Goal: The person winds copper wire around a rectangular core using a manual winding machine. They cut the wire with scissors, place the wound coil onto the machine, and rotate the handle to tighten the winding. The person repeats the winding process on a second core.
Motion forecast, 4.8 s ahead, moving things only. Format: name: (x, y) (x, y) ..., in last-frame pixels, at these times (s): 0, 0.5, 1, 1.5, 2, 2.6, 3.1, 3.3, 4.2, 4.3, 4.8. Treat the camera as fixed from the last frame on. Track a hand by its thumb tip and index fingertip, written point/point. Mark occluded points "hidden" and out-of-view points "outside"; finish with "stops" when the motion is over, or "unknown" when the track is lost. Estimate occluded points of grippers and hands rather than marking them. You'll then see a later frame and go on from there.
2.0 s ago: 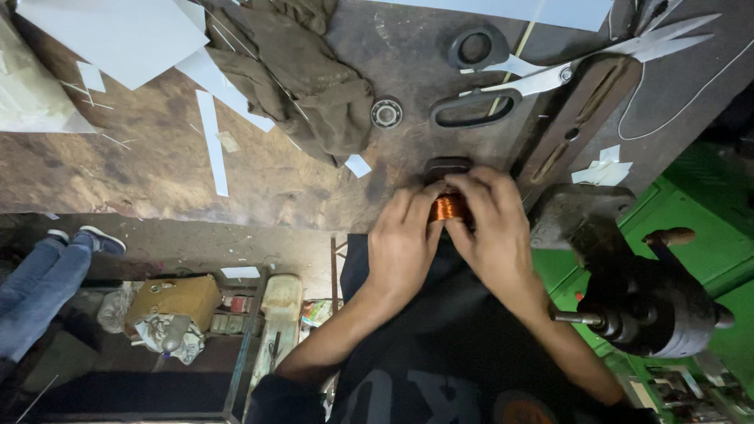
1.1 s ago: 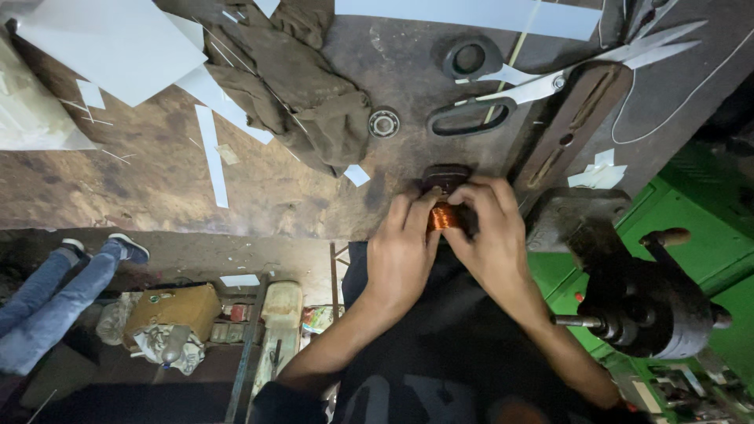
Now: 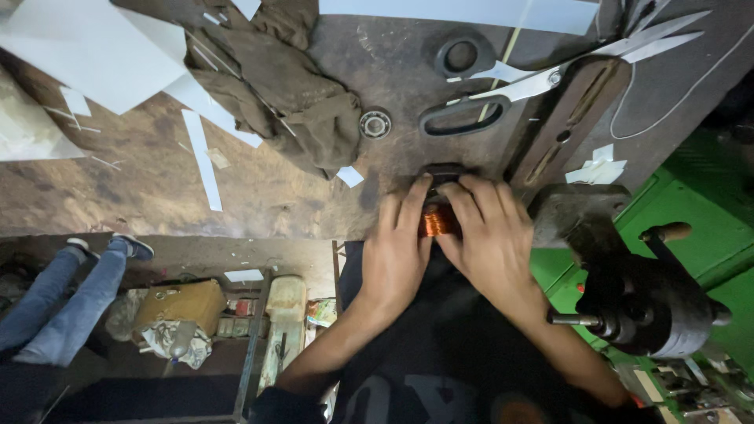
copper wire coil: (437, 220) (434, 222) (438, 220) (447, 226) (452, 224) (449, 224) (445, 226) (450, 227) (449, 222) (452, 223) (459, 226)
small white paper piece: hidden hidden hidden hidden hidden hidden (577, 169) (525, 186) (465, 189) (465, 191) (465, 197)
left hand: (427, 228)/(422, 176) (428, 231)/(430, 189) (424, 227)/(432, 198) (424, 225)/(443, 200) (429, 227)/(448, 206) (427, 224)/(446, 203) (429, 222)/(441, 207) (427, 224)/(446, 206) (427, 226)/(442, 204) (433, 221)/(445, 206) (445, 223)/(455, 201)
right hand: (438, 227)/(446, 184) (443, 237)/(458, 195) (442, 235)/(457, 185) (524, 323)/(520, 287) (596, 195)/(584, 158) (612, 181)/(587, 158) (614, 188)/(591, 165) (553, 213)/(547, 188) (473, 191)/(470, 176) (474, 193)/(471, 178) (477, 199)/(473, 180)

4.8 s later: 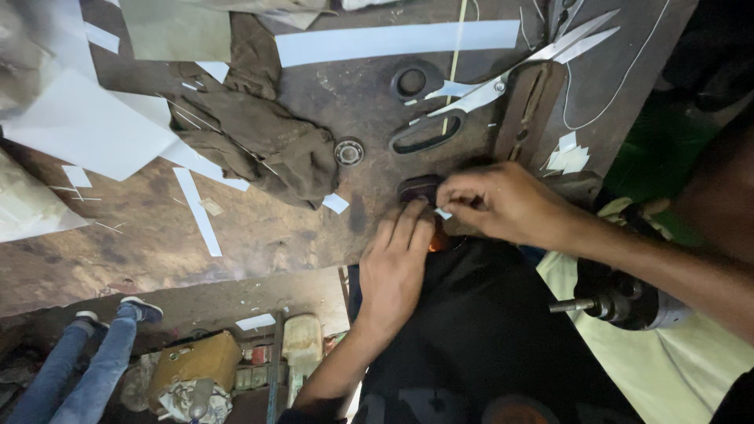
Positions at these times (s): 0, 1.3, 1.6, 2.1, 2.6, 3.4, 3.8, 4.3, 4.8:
copper wire coil: (436, 240) (421, 247) (429, 273) (419, 257) (416, 250) (422, 269) (435, 274) (437, 268) (448, 267)
small white paper piece: (443, 213) (532, 151) stops
left hand: (423, 240)/(427, 218) (422, 259)/(423, 232) (440, 296)/(441, 249) (426, 276)/(423, 240) (414, 240)/(419, 238) (401, 254)/(408, 248) (420, 269)/(428, 260) (429, 271)/(433, 265) (440, 274)/(441, 263)
right hand: (449, 213)/(442, 196) (544, 219)/(553, 179) (442, 320)/(441, 258) (433, 261)/(428, 230) (426, 236)/(418, 241) (513, 273)/(499, 260) (454, 274)/(441, 254) (454, 269)/(440, 252) (453, 278)/(441, 260)

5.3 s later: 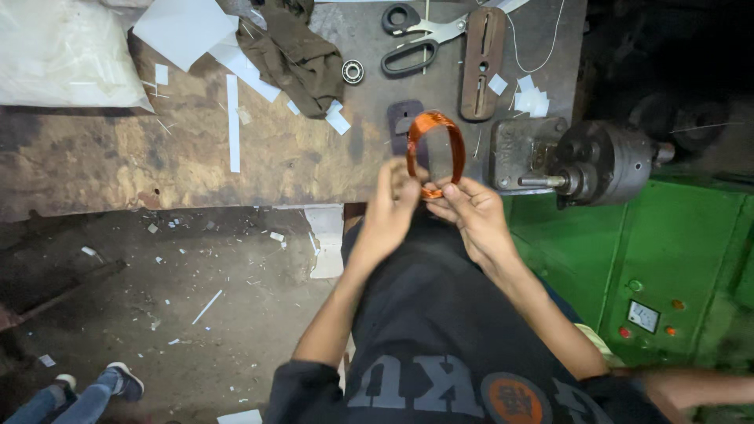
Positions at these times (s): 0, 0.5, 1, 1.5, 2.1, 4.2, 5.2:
copper wire coil: (435, 154) (434, 152) (427, 157) (426, 158) (423, 149) (427, 142) (417, 121)
white string: (543, 64) (543, 64) (543, 64) (543, 64) (543, 64) hidden (447, 153)
left hand: (414, 181)/(408, 162) (423, 201)/(421, 176) (410, 202)/(415, 194) (409, 199)/(415, 193) (405, 197)/(418, 182) (425, 187)/(419, 186) (417, 164)/(413, 159)
right hand: (448, 186)/(437, 182) (446, 187)/(435, 183) (450, 208)/(436, 197) (437, 208)/(434, 194) (428, 219)/(429, 186) unknown

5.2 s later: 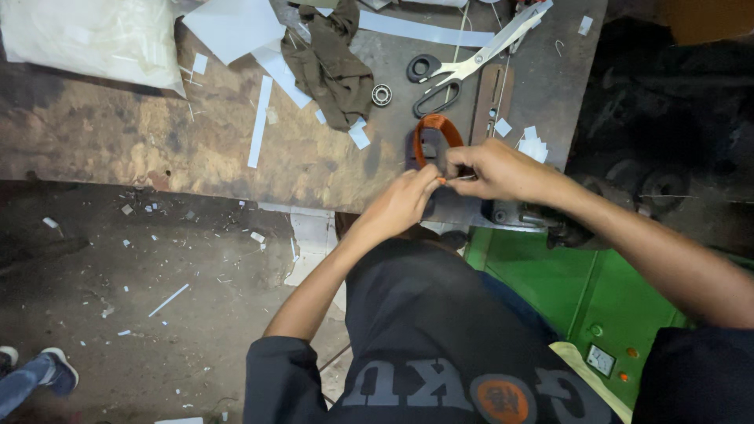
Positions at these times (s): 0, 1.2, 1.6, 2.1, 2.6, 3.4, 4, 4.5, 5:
copper wire coil: (437, 144) (456, 137) (450, 136) (464, 142) stops
white string: (465, 178) (447, 176) (435, 175) (441, 184) (460, 190) (464, 184) (465, 182) (476, 175) (473, 177)
left hand: (437, 183)/(434, 177) (433, 195)/(428, 189) (424, 186)/(427, 190) (433, 195)/(433, 190) (454, 197)/(454, 191) (450, 188)/(453, 185) (457, 191)/(463, 187) (472, 187)/(470, 173) (470, 187)/(464, 177)
right hand: (453, 190)/(459, 177) (453, 180)/(459, 173) (440, 177)/(451, 168) (446, 182)/(454, 172) (465, 189)/(469, 180) (497, 185)/(495, 165) (487, 188)/(483, 175) (486, 183)/(484, 172) (480, 175)/(483, 167)

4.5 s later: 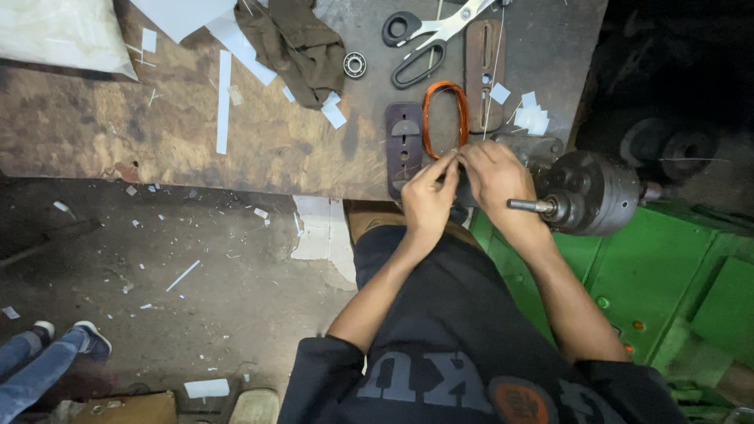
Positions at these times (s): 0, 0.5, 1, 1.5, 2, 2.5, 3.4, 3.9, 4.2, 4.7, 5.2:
white string: (458, 153) (454, 156) (452, 149) (452, 142) (448, 140) (443, 145) (446, 149) (442, 150) (444, 148) (449, 140) (446, 138)
left hand: (455, 167)/(452, 151) (450, 167)/(444, 157) (444, 179)/(446, 166) (452, 173)/(452, 164) (446, 169)/(443, 159) (435, 164)/(428, 168) (446, 162)/(440, 150) (442, 164)/(437, 157) (440, 173)/(438, 163) (442, 167)/(445, 160) (440, 158)/(441, 144)
right hand: (467, 163)/(463, 151) (460, 154)/(463, 145) (460, 133)/(462, 126) (458, 127)/(460, 119) (461, 127)/(463, 119) (460, 133)/(463, 124) (452, 150)/(453, 141) (451, 145)/(452, 137) (454, 134)/(456, 126) (456, 125)/(458, 120) (452, 141)/(452, 131)

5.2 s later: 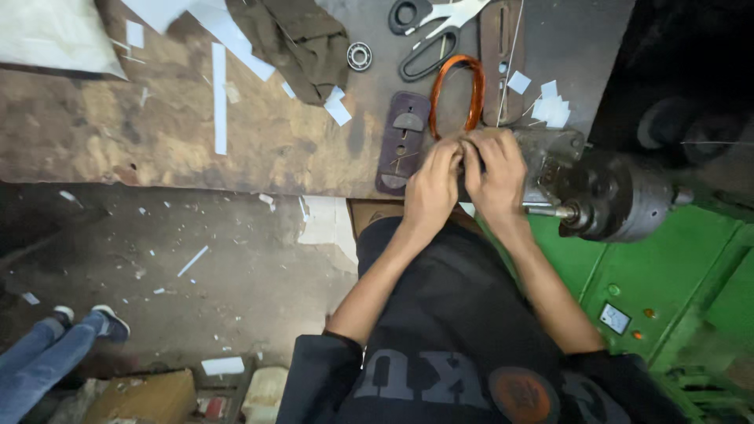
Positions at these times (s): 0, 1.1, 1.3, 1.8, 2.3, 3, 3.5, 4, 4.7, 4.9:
black-handled scissors: (456, 16) (467, 18) (474, 83) (464, 231) (479, 247) (457, 193) (446, 199) (506, 228) (497, 247) (498, 252)
white string: (462, 139) (522, 55) (521, 100) (498, 119) (494, 114) (485, 116) (482, 103) hidden hidden hidden
left hand: (455, 159)/(457, 145) (449, 172)/(459, 157) (442, 166)/(451, 150) (466, 159)/(470, 149) (462, 158)/(464, 146) (459, 167)/(457, 158) (458, 165)/(455, 157) (425, 17)/(417, 21) (395, 221)/(400, 214) (406, 244)/(410, 236)
right hand: (468, 142)/(470, 132) (439, 34)/outside (432, 138)/(458, 83) (470, 292)/(476, 225) (526, 286)/(450, 262) (477, 250)/(433, 202) (456, 268)/(435, 202) (496, 289)/(483, 219) (507, 291)/(486, 229) (520, 298)/(481, 240)

